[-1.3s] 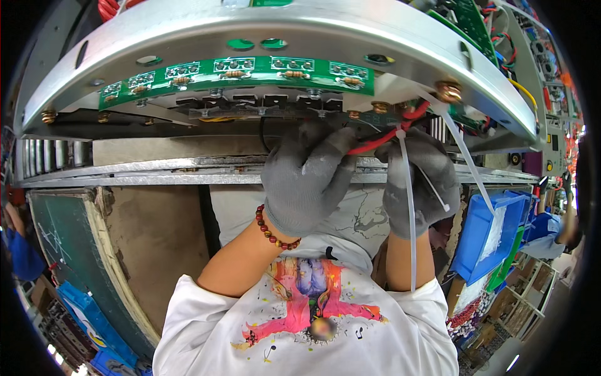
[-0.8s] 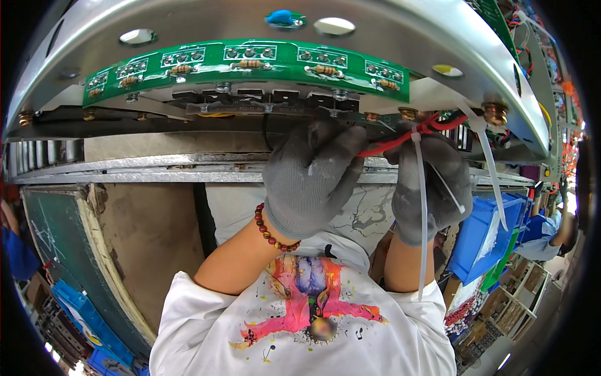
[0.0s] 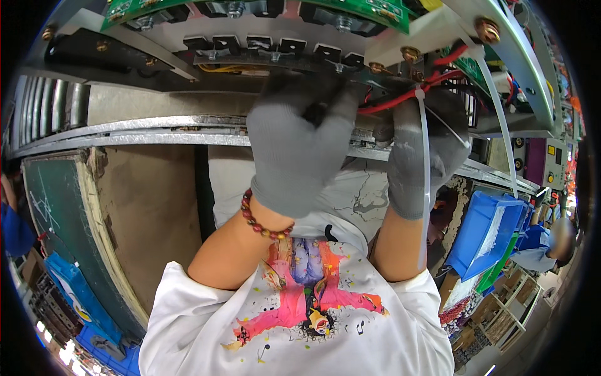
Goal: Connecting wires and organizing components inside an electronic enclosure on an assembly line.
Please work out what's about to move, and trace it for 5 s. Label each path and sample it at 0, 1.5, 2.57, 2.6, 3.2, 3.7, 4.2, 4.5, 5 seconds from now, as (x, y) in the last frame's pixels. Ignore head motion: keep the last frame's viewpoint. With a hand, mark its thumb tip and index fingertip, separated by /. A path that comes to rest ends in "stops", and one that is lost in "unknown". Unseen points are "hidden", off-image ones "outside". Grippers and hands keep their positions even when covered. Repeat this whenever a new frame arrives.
short white zip tie: (446, 125) hidden (382, 131) (381, 131) (394, 131) (390, 132) (382, 118) (387, 118) (382, 110)
red wire bundle: (394, 102) (384, 91) (399, 97) (399, 97) (413, 95) (421, 91) (408, 96) (414, 97) (443, 89)
left hand: (346, 94)/(338, 80) (337, 93)/(331, 76) (357, 129)/(347, 130) (357, 130)/(347, 131) (355, 122)/(372, 93) (365, 123)/(390, 84) (366, 125)/(371, 74) (349, 106)/(376, 94) (362, 110)/(411, 95)
right hand: (404, 99)/(417, 86) (353, 112)/(363, 105) (385, 129)/(396, 113) (386, 129)/(397, 113) (384, 137)/(399, 124) (386, 139)/(397, 121) (386, 128)/(396, 119) (392, 125)/(402, 116) (385, 132)/(399, 120)

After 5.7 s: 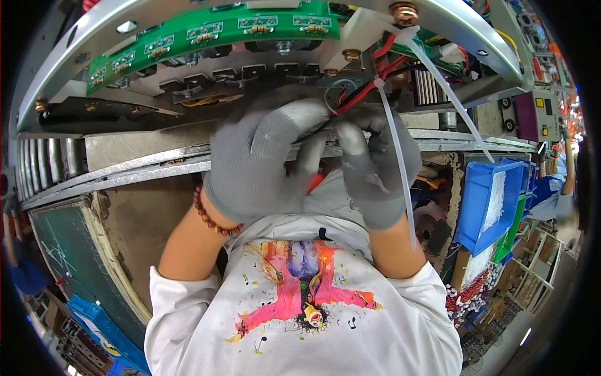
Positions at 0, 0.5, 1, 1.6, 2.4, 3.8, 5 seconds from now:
short white zip tie: (331, 99) (323, 105) (327, 97) (332, 86) hidden (330, 95) hidden
red wire bundle: (357, 98) (351, 93) (348, 102) (345, 85) (348, 89) (345, 86) (349, 82)
left hand: (315, 134)/(317, 111) (307, 108)/(317, 86) (325, 128)/(328, 146) (315, 97)/(316, 100) (322, 103)/(321, 106) (319, 110)/(313, 108) (308, 119)/(339, 95)
right hand: (332, 124)/(342, 120) (327, 136)/(330, 127) (337, 148)/(341, 131) (321, 137)/(334, 125) (330, 167)/(336, 161) (354, 121)/(360, 115) (347, 113)/(355, 93)

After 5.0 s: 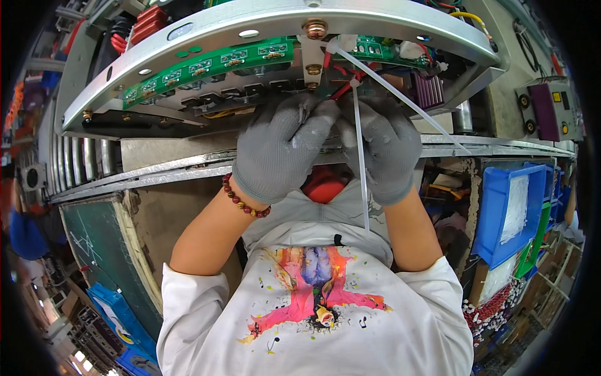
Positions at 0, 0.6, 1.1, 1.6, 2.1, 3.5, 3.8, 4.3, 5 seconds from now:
short white zip tie: hidden (317, 117) (325, 119) (322, 120) (321, 122) hidden (316, 112) (319, 126) (322, 145)
red wire bundle: (342, 90) (322, 100) (326, 100) (326, 100) (326, 100) (335, 89) (331, 94) (332, 91) (334, 102)
left hand: (309, 127)/(331, 103) (296, 123)/(307, 112) (302, 137)/(298, 122) (303, 136)/(300, 120) (302, 133)/(308, 123) (319, 112)/(318, 110) (305, 120)/(311, 118) (314, 104)/(319, 105) (284, 139)/(253, 118)
right hand: (343, 120)/(345, 100) (331, 119)/(335, 105) (336, 114)/(340, 98) (332, 124)/(328, 113) (336, 139)/(333, 128) (319, 172)/(327, 168) (302, 158)/(316, 150) (307, 155)/(316, 148) (313, 116)/(325, 99)

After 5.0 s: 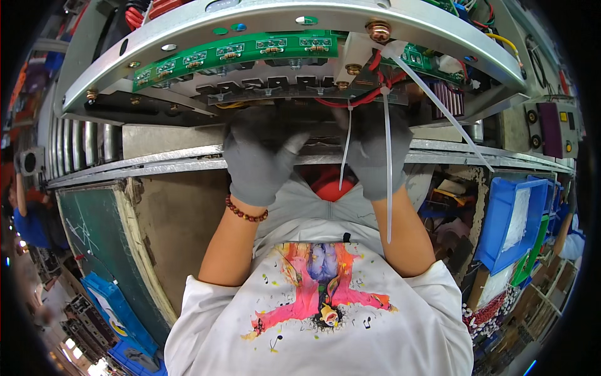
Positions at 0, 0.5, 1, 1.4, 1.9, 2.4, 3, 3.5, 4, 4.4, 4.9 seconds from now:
open welder chassis with purple panel: (296, 56) (296, 56) (296, 56) (296, 56) (230, 46) (41, 149) stops
open welder chassis with purple panel: (554, 129) (554, 129) (554, 129) (554, 129) (554, 129) (554, 129) (554, 129) (554, 129) (554, 129) (380, 21) (333, 25)
beige pallet board: (178, 138) (178, 138) (178, 138) (178, 138) outside (164, 105) (62, 81) stops
beige pallet board: (515, 122) (515, 122) (515, 122) (515, 122) (515, 122) (515, 122) (515, 63) (519, 72) (463, 68) (420, 105) (420, 105)
left hand: (307, 134)/(276, 110) (309, 100)/(282, 87) (299, 97)/(280, 98) (273, 110)/(265, 115) (219, 118)/(208, 112) (199, 171)/(186, 162) (172, 132)/(148, 132) (290, 69)/(272, 33) (342, 112)/(341, 84) (258, 82)/(261, 48) (127, 76)/(151, 53)
right hand: (337, 113)/(351, 98) (360, 109)/(360, 98) (355, 114)/(359, 106) (455, 129)/(471, 114) (413, 120)/(414, 96) (295, 116)/(278, 90) (505, 109)/(510, 116) (466, 100)/(482, 115) (328, 182)/(322, 157) (531, 55)/(529, 49) (497, 96)/(483, 84)

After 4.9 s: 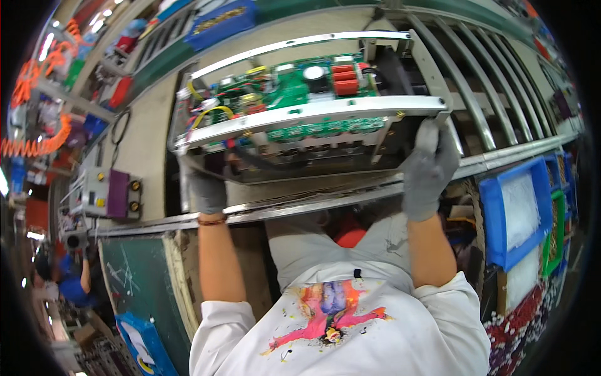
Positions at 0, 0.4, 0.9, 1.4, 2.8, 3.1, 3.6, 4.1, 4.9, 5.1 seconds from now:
open welder chassis with purple panel: (310, 108) (310, 114) (323, 104) stops
short white zip tie: hidden hidden hidden (290, 195) (265, 144) (266, 145) (269, 130) (274, 135) (284, 141) (277, 155)
left hand: (181, 152)/(195, 137) (230, 151)/(233, 137) (264, 197)/(260, 180) (321, 226)/(329, 198) (254, 158)/(252, 150) (249, 159)/(247, 149) (257, 147)/(258, 133) (269, 156)/(278, 145) (281, 156)/(267, 147) (272, 164)/(264, 155)
right hand: (428, 113)/(422, 108) (522, 199)/(532, 182) (529, 189)/(532, 187) (350, 273)/(340, 255) (351, 113)/(325, 87) (331, 118)/(290, 89) (305, 117)/(279, 100) (303, 107)/(277, 96) (309, 156)/(274, 138) (300, 158)/(284, 143)

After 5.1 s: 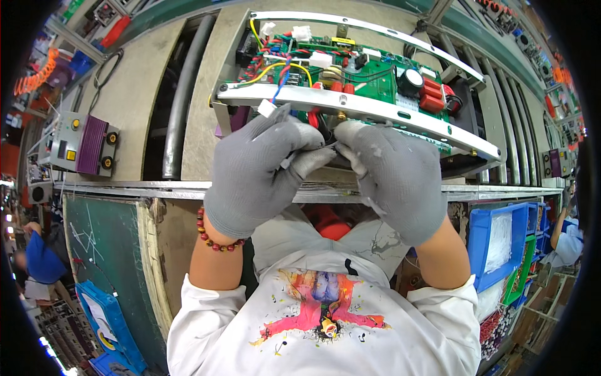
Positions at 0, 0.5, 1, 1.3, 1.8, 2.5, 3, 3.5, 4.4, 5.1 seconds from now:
open welder chassis with purple panel: (352, 94) (352, 94) (352, 94) (352, 94) (352, 94) (352, 94) (366, 104) (403, 129) (373, 106) (373, 106)
short white zip tie: (329, 146) (309, 160) (303, 152) (305, 155) (303, 151) (342, 133) (401, 148) (426, 189) (431, 220) (431, 220)
multicolored wires with white connectors: (274, 64) (274, 64) (274, 64) (274, 64) (274, 64) (274, 64) (274, 64) (274, 64) (384, 124) (328, 134)
left hand: (320, 154)/(314, 141) (297, 173)/(301, 148) (299, 166)/(292, 145) (299, 168)/(296, 146) (298, 161)/(296, 151) (269, 188)/(216, 145) (264, 158)/(247, 111) (329, 184)/(320, 137) (336, 145)/(333, 111) (283, 172)/(276, 119)
right hand: (351, 156)/(343, 135) (334, 163)/(335, 155) (331, 156)/(334, 150) (334, 157)/(336, 151) (321, 169)/(313, 150) (342, 135)/(352, 133) (399, 151)/(405, 147) (424, 207)/(428, 202) (408, 107)/(395, 82) (381, 115)/(373, 93)

